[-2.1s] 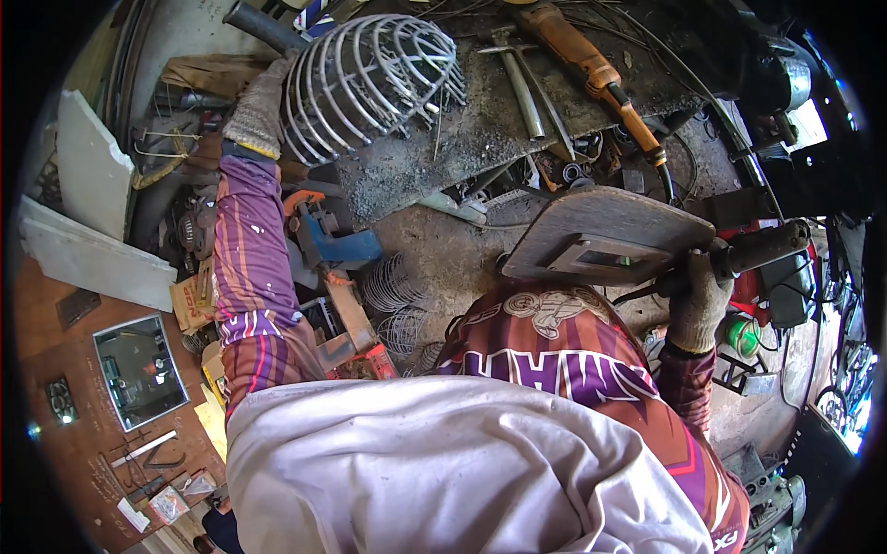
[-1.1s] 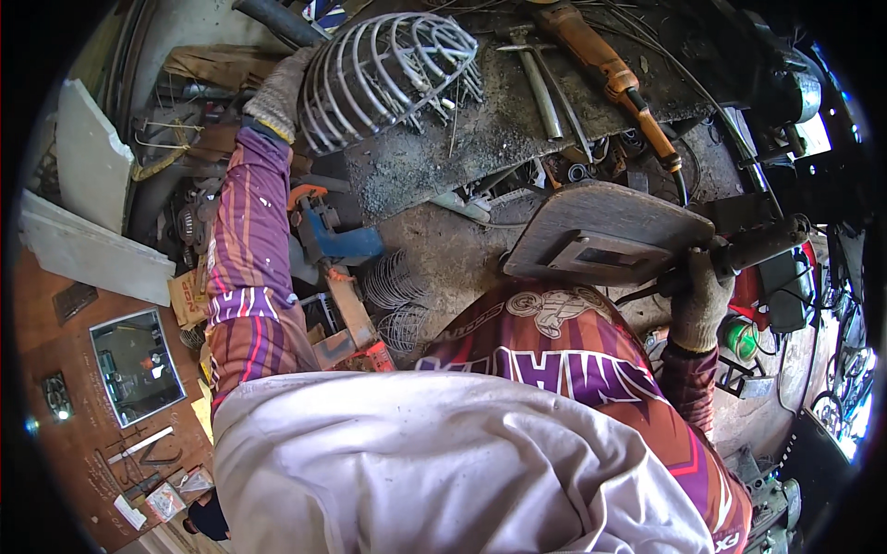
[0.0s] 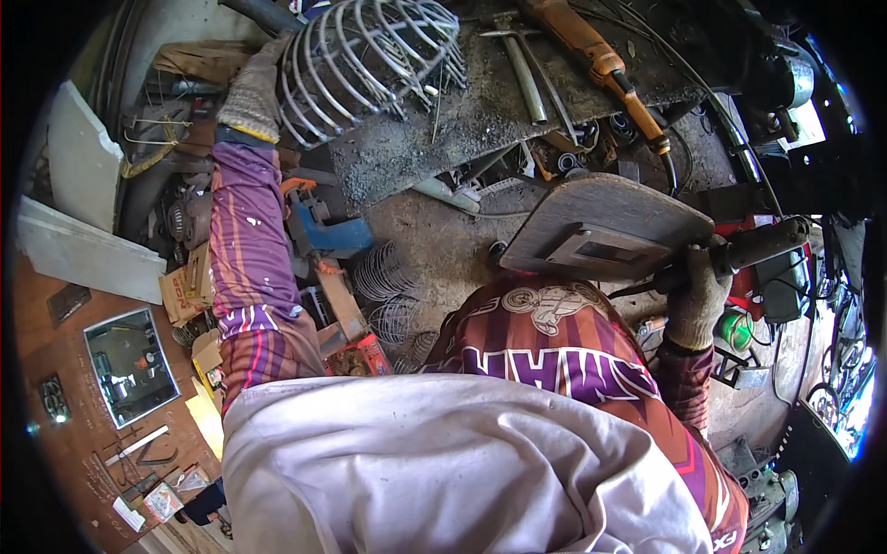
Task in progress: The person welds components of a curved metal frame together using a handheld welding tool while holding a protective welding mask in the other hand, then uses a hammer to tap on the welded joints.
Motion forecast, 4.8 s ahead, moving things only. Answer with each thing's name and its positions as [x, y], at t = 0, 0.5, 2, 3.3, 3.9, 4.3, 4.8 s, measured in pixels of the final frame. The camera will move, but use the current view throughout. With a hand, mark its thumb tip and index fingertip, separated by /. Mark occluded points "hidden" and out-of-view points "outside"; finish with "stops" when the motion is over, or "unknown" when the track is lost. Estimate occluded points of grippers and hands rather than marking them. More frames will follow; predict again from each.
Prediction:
handheld welding mask: [604, 233] [600, 231] [545, 225] [269, 165] [308, 118] [326, 111] [304, 155]
welding electrode holder with rod: [741, 251] [739, 251] [720, 244] [512, 369] [479, 377] [489, 370] [508, 368]
right hand: [698, 249]/[700, 236] [692, 242]/[699, 238] [658, 241]/[669, 232] [454, 352]/[504, 329] [428, 345]/[474, 333] [437, 339]/[480, 329] [457, 352]/[499, 327]

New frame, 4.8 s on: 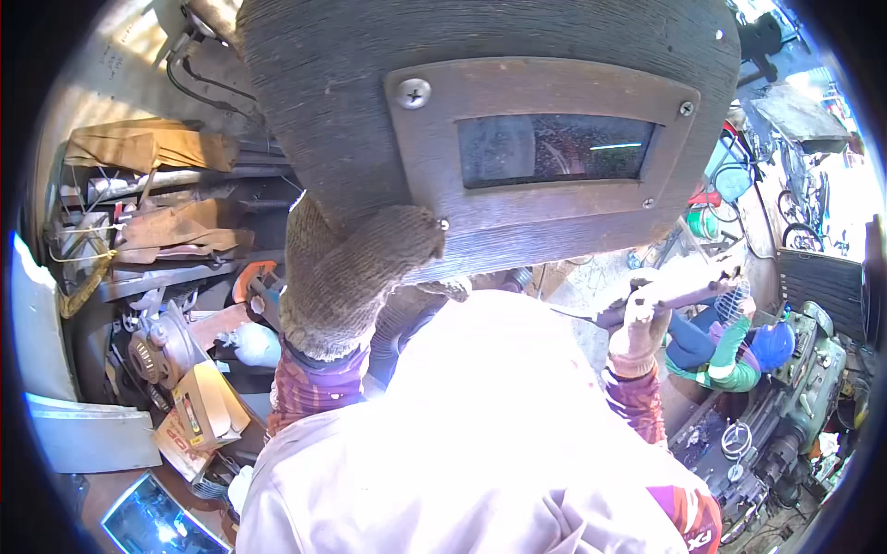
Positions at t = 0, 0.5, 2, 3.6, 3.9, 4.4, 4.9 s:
handheld welding mask: [492, 125] [294, 75] [462, 101] [242, 74] [278, 70] [315, 85] [265, 90]
welding electrode holder with rod: [679, 291] [676, 304] [680, 292] [681, 294] [686, 286] [693, 234] [690, 238]
left hand: [410, 226]/[390, 189] [189, 202]/[220, 147] [353, 212]/[321, 163] [164, 223]/[172, 171] [188, 199]/[188, 162] [245, 254]/[237, 189] [197, 231]/[194, 206]
right hand: [642, 303]/[636, 274] [639, 323]/[639, 281] [638, 315]/[639, 272] [648, 312]/[644, 273] [648, 306]/[643, 266] [671, 262]/[650, 229] [664, 260]/[649, 229]

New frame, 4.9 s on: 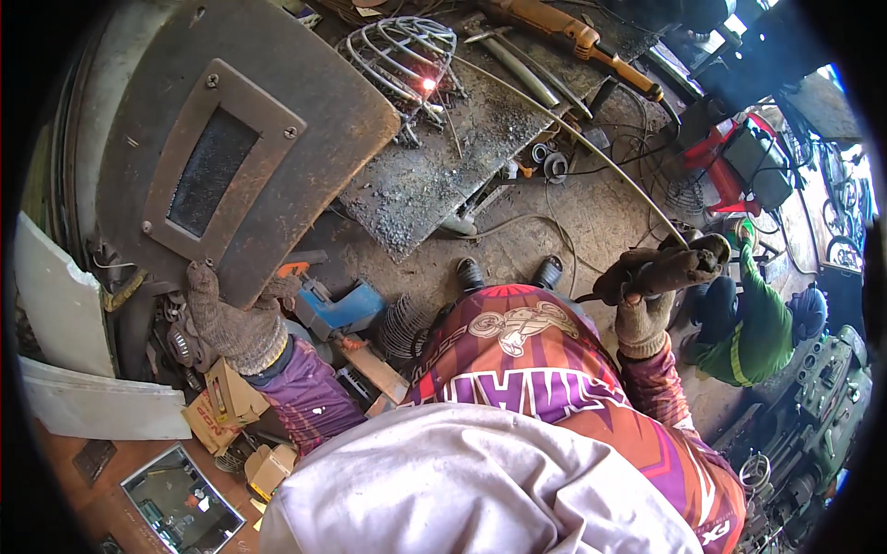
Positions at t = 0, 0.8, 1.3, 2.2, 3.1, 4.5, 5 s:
handheld welding mask: [238, 152] [282, 147] [393, 140] [401, 141] [395, 144] [244, 127] [249, 141]
welding electrode holder with rod: [671, 269] [665, 272] [664, 273] [667, 270] [667, 266] [685, 256] [690, 185]
left hand: [195, 271]/[198, 246] [219, 268]/[212, 217] [329, 254]/[279, 223] [328, 258]/[282, 221] [300, 258]/[284, 225] [180, 253]/[193, 210] [216, 279]/[205, 264]
right hand: [628, 297]/[627, 256] [621, 299]/[626, 254] [619, 306]/[623, 260] [623, 304]/[628, 252] [622, 300]/[625, 250] [642, 283]/[643, 239] [677, 218]/[651, 189]

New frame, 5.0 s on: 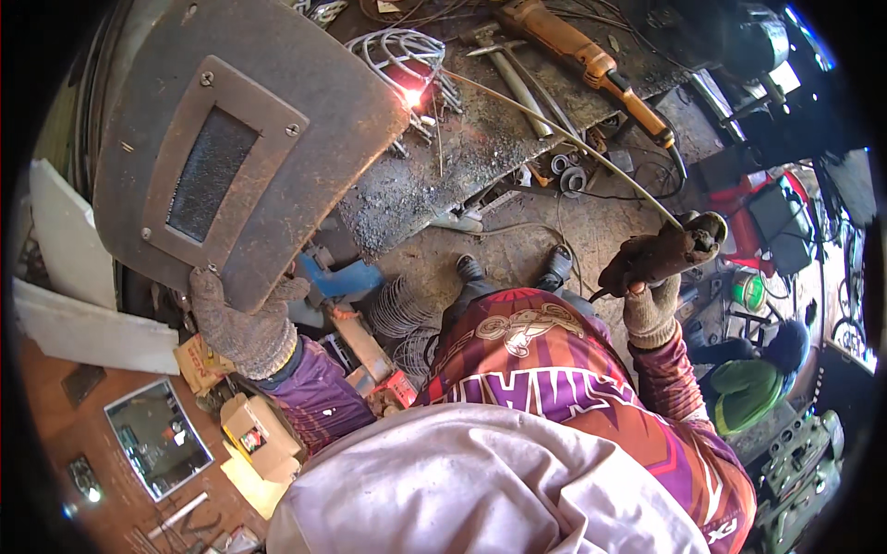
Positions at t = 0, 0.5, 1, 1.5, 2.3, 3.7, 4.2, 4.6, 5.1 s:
handheld welding mask: [243, 152] [269, 155] [376, 140] [236, 152] [391, 133] [395, 134] [384, 135] [288, 129] [223, 152]
welding electrode holder with rod: [665, 253] [663, 243] [663, 241] [665, 241] [673, 243] [673, 238] [671, 235] stops
left hand: [205, 275]/[203, 251] [316, 281]/[221, 264] [304, 258]/[298, 201] [241, 265]/[183, 235] [346, 258]/[312, 237] [344, 271]/[325, 252] [340, 263]/[281, 235] [301, 251]/[239, 243] [253, 272]/[197, 249]
right hand: [633, 290]/[627, 245] [632, 281]/[622, 242] [633, 280]/[627, 235] [630, 277]/[625, 236] [631, 280]/[631, 230] [625, 272]/[630, 229] [627, 277]/[626, 230] [649, 268]/[633, 233] [640, 268]/[629, 226]

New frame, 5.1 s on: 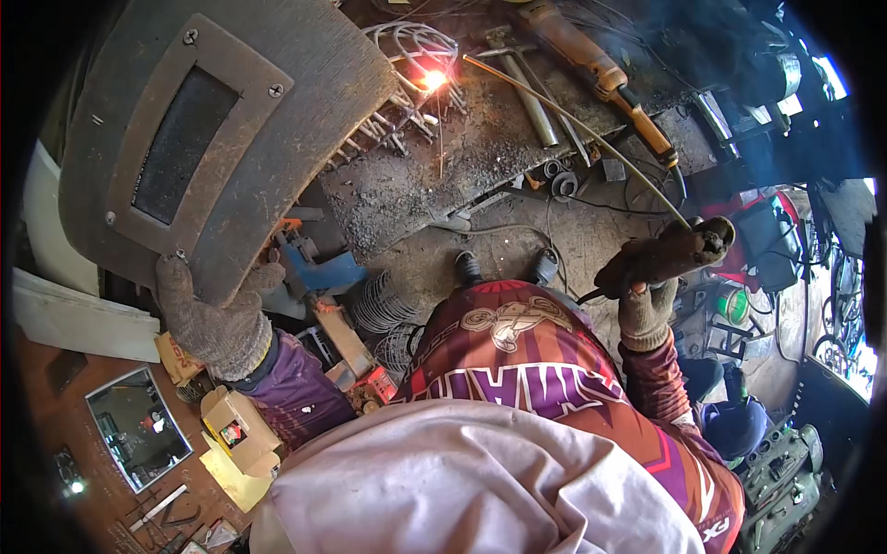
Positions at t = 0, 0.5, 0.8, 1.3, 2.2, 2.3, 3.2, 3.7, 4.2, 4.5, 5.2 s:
handheld welding mask: [215, 141] [226, 132] [251, 129] [233, 125] [228, 128] [222, 135] [234, 145] [246, 149] [383, 126] [415, 119] [417, 117]
welding electrode holder with rod: [672, 255] [668, 244] [665, 235] [672, 232] [674, 213] [674, 210] [686, 179] [682, 169] [678, 168] [684, 167] [684, 163]
left hand: [241, 274]/[182, 245] [271, 259]/[184, 243] [282, 260]/[193, 238] [281, 261]/[182, 242] [242, 256]/[190, 246] [241, 257]/[192, 252] [279, 255]/[212, 265] [297, 262]/[223, 285] [380, 268]/[315, 250] [401, 250]/[352, 223] [399, 250]/[343, 218]
right hand: [637, 291]/[627, 246] [634, 281]/[622, 238] [633, 272]/[618, 235] [643, 267]/[627, 228] [661, 242]/[634, 224] [659, 241]/[632, 216] [679, 214]/[651, 187] [676, 206]/[642, 184] [671, 204]/[640, 180] stops

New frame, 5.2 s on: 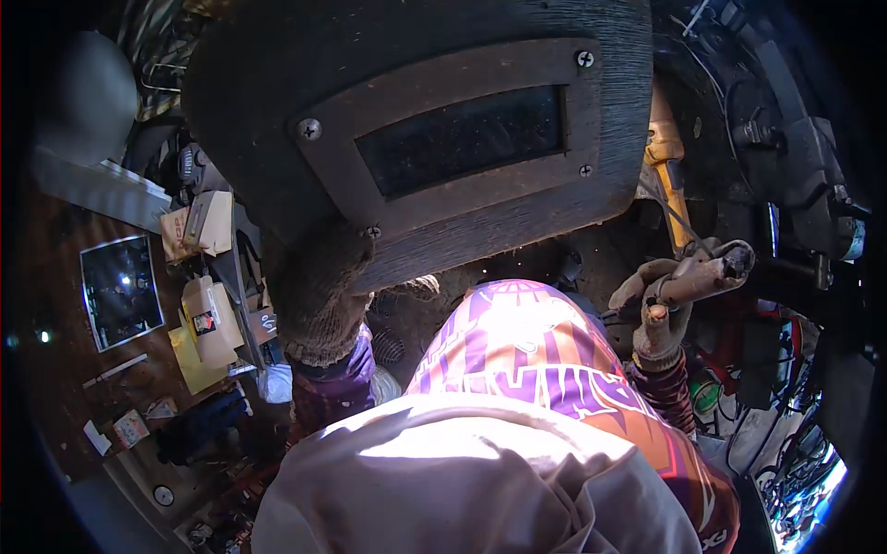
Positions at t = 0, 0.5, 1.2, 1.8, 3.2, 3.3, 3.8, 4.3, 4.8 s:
handheld welding mask: [430, 127] [427, 127] [209, 136] [361, 230] [427, 324] [422, 326] [402, 318] [416, 265] [465, 257]
welding electrode holder with rod: [697, 278] [697, 281] [707, 289] [712, 293] [599, 417] [593, 423] [566, 451] [636, 487] [775, 472]
left hand: [368, 254]/[321, 215] [348, 262]/[324, 224] [251, 241]/[171, 244] [308, 307]/[303, 260] [393, 311]/[419, 297] [390, 314]/[417, 299] [367, 311]/[391, 296] [354, 269]/[370, 256] [398, 269]/[412, 254]
right hand: [653, 318]/[650, 261] [655, 317]/[648, 266] [679, 319]/[666, 271] [680, 321]/[665, 273] [564, 396]/[595, 365] [558, 403]/[589, 372] [539, 441]/[577, 408] [618, 468]/[640, 458] [770, 479]/[776, 459]

